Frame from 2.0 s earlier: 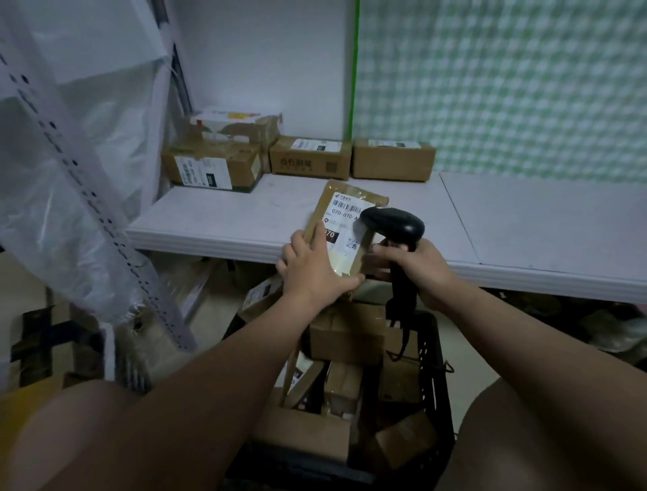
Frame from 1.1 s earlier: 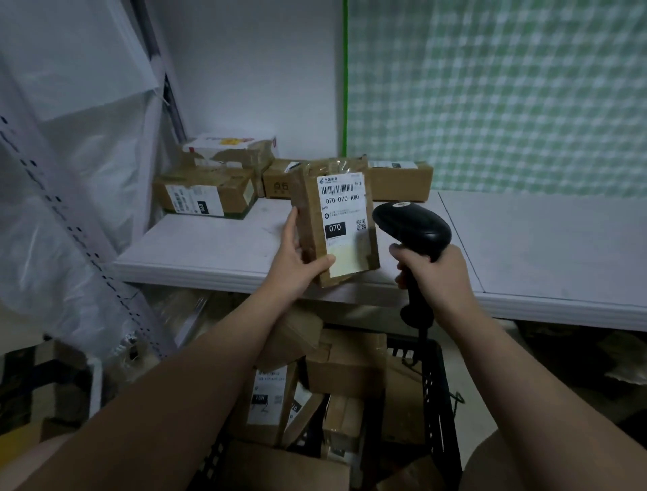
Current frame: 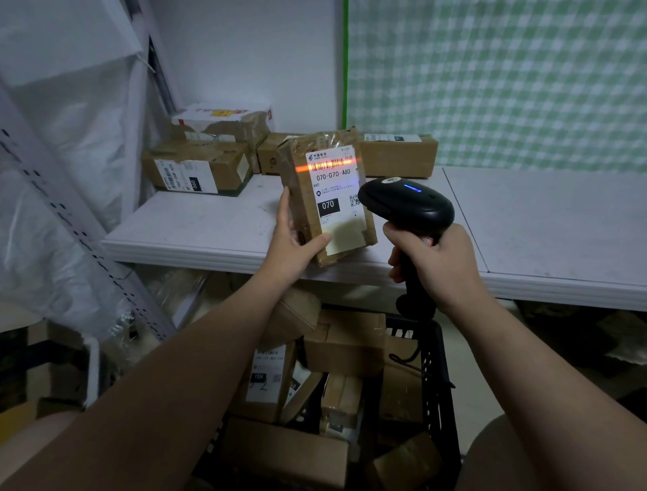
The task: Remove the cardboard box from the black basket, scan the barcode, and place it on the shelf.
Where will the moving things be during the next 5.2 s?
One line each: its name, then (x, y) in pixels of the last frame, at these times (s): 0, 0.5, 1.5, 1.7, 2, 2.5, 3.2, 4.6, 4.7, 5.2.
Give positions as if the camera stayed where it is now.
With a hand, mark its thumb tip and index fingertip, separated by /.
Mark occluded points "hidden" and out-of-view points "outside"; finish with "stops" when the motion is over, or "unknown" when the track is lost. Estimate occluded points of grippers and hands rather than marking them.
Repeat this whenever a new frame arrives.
black handheld barcode scanner: (413, 230) (404, 224) (393, 218) (393, 219) (377, 237) (314, 335) (310, 332) (391, 256) (408, 241) (396, 233)
cardboard box with Mi logo, label 070: (328, 197) (322, 192) (291, 175) (289, 172) (283, 173) (272, 175) stops
cardboard box with label 122: (292, 315) (292, 315) (292, 315) (292, 315) (292, 315) (292, 315) (276, 326) (311, 218) (315, 218) (316, 194)
left hand: (330, 236)/(289, 186) (335, 224)/(285, 189) (299, 182)/(294, 169) (296, 178)/(291, 163) (301, 195)/(290, 177) (268, 337)/(255, 305) (266, 325)/(252, 317) (283, 188)/(247, 176) (287, 187)/(249, 174) (316, 193)/(266, 147)
right hand: (387, 230)/(388, 233) (378, 221)/(378, 232) (369, 209)/(367, 221) (371, 209)/(371, 224) (354, 227)/(354, 237) (303, 351)/(307, 349) (288, 325)/(301, 318) (376, 283)/(373, 270) (380, 257)/(380, 249) (374, 255)/(368, 248)

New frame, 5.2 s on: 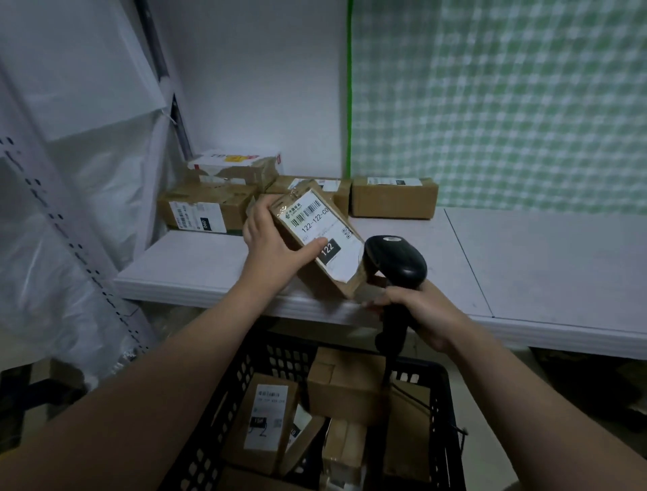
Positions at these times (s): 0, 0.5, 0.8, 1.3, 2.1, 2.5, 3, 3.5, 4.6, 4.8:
black handheld barcode scanner: (397, 278) (431, 263) (431, 271) (432, 273) (393, 280) (437, 257) (445, 261) (439, 260) (416, 270) (405, 310)
cardboard box with label 122: (319, 239) (341, 241) (341, 241) (342, 242) (314, 238) (375, 249) (385, 229) (373, 218) (372, 218) (379, 218)
left hand: (319, 238)/(273, 196) (343, 236)/(301, 188) (343, 235)/(302, 186) (345, 235)/(304, 185) (301, 220)/(271, 199) (346, 260)/(347, 216) (374, 227)/(385, 210) (344, 219)/(350, 202) (346, 229)/(354, 209) (339, 292)/(335, 271)
right hand: (375, 300)/(370, 292) (396, 268)/(408, 279) (402, 269)/(410, 291) (403, 274)/(412, 298) (368, 271)/(372, 265) (415, 244)/(421, 242) (428, 241)/(426, 249) (423, 246)/(419, 255) (393, 258)/(392, 270) (379, 304)/(385, 318)

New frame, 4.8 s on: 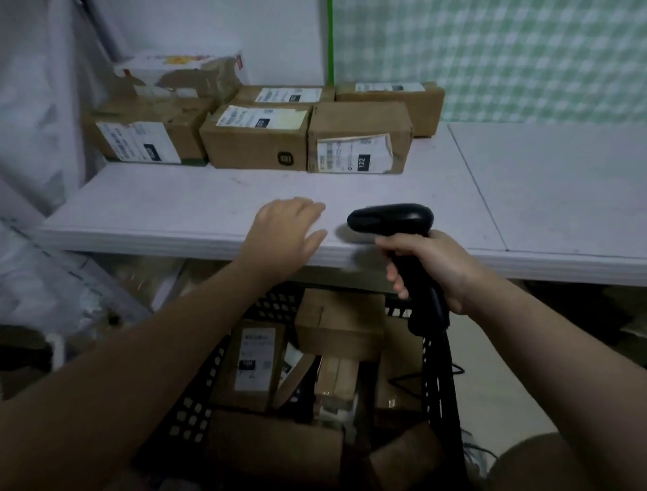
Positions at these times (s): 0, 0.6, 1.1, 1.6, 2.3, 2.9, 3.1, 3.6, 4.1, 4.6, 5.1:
black handheld barcode scanner: (407, 249) (393, 336) (381, 336) (353, 359) (400, 215) (430, 206) (436, 208) (444, 211) (422, 214) (552, 229) (542, 173)
cardboard box with pale label 010: (341, 322) (341, 322) (333, 337) (280, 332) (306, 145) (325, 162) (326, 163) (323, 161) (325, 163) (486, 188) (465, 145)
left hand: (324, 229)/(318, 204) (314, 316)/(293, 312) (306, 345)/(298, 328) (222, 330)/(222, 319) (288, 136)/(259, 90) (295, 102)/(293, 91) (295, 107)/(292, 94) (291, 102)/(288, 90) (285, 102)/(286, 90) (492, 239)/(478, 157) (461, 150)/(465, 125)
right hand: (374, 242)/(382, 260) (372, 346)/(379, 347) (360, 334)/(365, 335) (327, 383)/(341, 335) (365, 228)/(373, 225) (394, 205)/(409, 232) (402, 209)/(409, 228) (408, 215)/(415, 231) (383, 220)/(396, 188) (523, 205)/(524, 198) (522, 153)/(518, 156)

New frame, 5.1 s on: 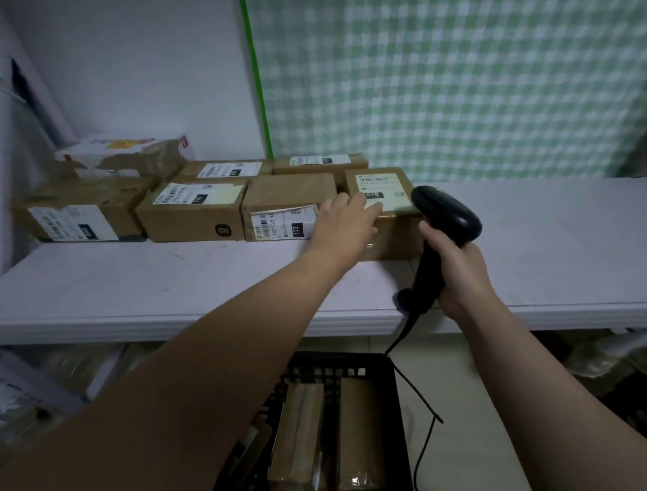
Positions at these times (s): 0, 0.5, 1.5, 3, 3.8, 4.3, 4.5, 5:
black handheld barcode scanner: (439, 239) (426, 254) (286, 479) (346, 269) (298, 274) (306, 286) (306, 290) (300, 287)
cardboard box with pale label 010: (384, 211) (374, 200) stops
long cardboard box with label 15H: outside outside outside (194, 271) (201, 222) stops
left hand: (375, 219)/(377, 197) (350, 233)/(347, 204) outside (183, 275)/(154, 238) (225, 263)/(162, 216) (225, 261)/(164, 215) (224, 261)/(162, 214) (226, 265)/(165, 218)
right hand: (419, 223)/(419, 224) (400, 245)/(403, 250) outside (313, 258)/(323, 247) (262, 269)/(272, 275) (274, 283)/(294, 302) (274, 287)/(294, 308) (265, 289)/(278, 297)

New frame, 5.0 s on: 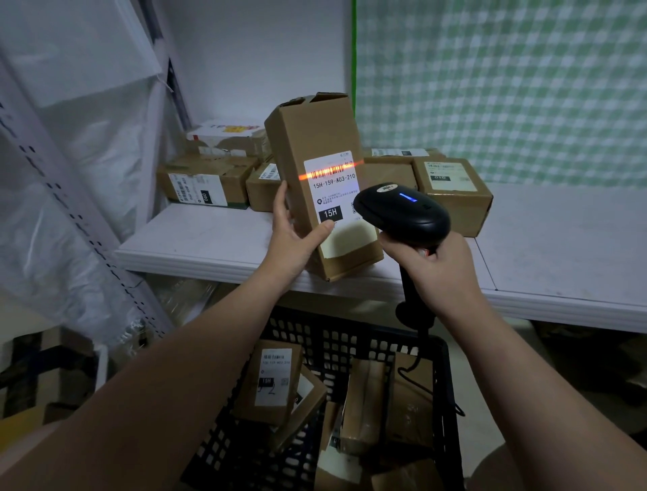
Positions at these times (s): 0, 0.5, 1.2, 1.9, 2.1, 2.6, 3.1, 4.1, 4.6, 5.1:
black handheld barcode scanner: (408, 238) (385, 247) (321, 151) (393, 113) (385, 128) (390, 135) (391, 166) (396, 160) (351, 339) (336, 380)
long cardboard box with label 15H: (323, 186) (287, 210) (228, 122) (323, 98) (319, 123) (319, 130) (312, 127) (318, 130) (314, 137) (314, 137)
left hand: (331, 227)/(287, 185) (300, 224)/(248, 208) (250, 119)/(202, 145) (336, 109)/(277, 111) (316, 137)/(314, 113) (307, 134)/(310, 116) (322, 179)/(324, 160) (346, 148)/(342, 121) (279, 349)/(275, 326) (281, 414)/(255, 375)
right hand: (377, 238)/(392, 242) (356, 241)/(364, 232) (299, 139)/(302, 141) (370, 93)/(378, 103) (364, 104)/(374, 122) (375, 128)/(377, 136) (371, 160)/(371, 166) (375, 146)/(375, 160) (326, 337)/(329, 347) (324, 377)/(327, 389)

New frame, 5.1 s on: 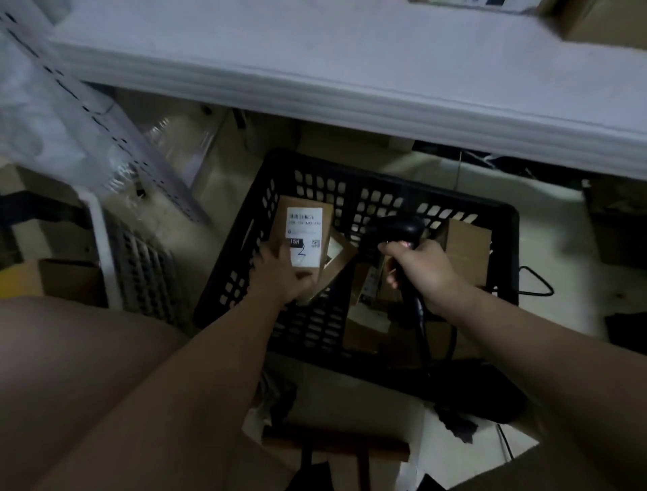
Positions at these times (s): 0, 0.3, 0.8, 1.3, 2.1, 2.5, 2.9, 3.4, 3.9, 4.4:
black handheld barcode scanner: (398, 251) (389, 238) (390, 243) (577, 66) outside outside outside outside outside outside
flat cardboard box with handwritten blue 2: (300, 241) (299, 242) (308, 232) (376, 55) outside outside outside (339, 1) outside outside
left hand: (317, 277)/(284, 236) (326, 276)/(286, 227) (342, 275)/(284, 228) (358, 81)/(300, 47) outside outside outside outside/(289, 11) outside outside
right hand: (381, 247)/(386, 261) (372, 232)/(375, 244) (351, 247)/(367, 226) (472, 107)/(486, 47) outside/(507, 48) outside/(525, 37) outside/(518, 28) outside/(517, 15) outside outside

